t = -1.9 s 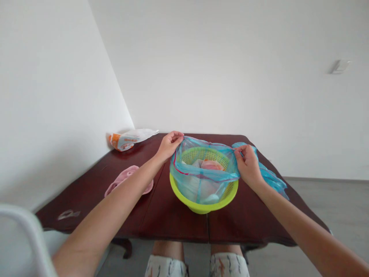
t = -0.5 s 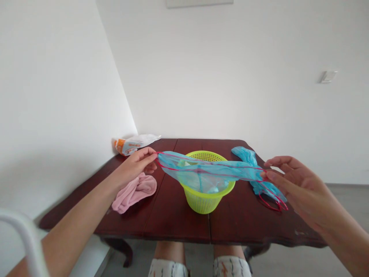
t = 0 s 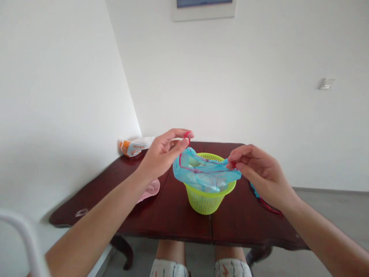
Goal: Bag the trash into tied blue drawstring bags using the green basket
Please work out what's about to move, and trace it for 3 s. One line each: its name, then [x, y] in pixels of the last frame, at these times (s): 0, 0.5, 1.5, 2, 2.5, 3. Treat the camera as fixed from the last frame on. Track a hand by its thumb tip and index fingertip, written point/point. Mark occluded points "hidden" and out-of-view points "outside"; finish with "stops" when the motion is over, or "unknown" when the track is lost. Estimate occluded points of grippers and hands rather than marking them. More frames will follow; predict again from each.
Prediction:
right hand: [235, 160]/[234, 161] [217, 144]/[213, 152] [198, 167]/[201, 172] [210, 145]/[203, 162] [237, 142]/[236, 149] [238, 147]/[239, 152]

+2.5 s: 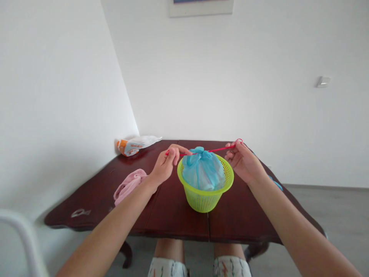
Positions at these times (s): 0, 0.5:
left hand: [173, 148]/[176, 166] [187, 161]/[187, 170]

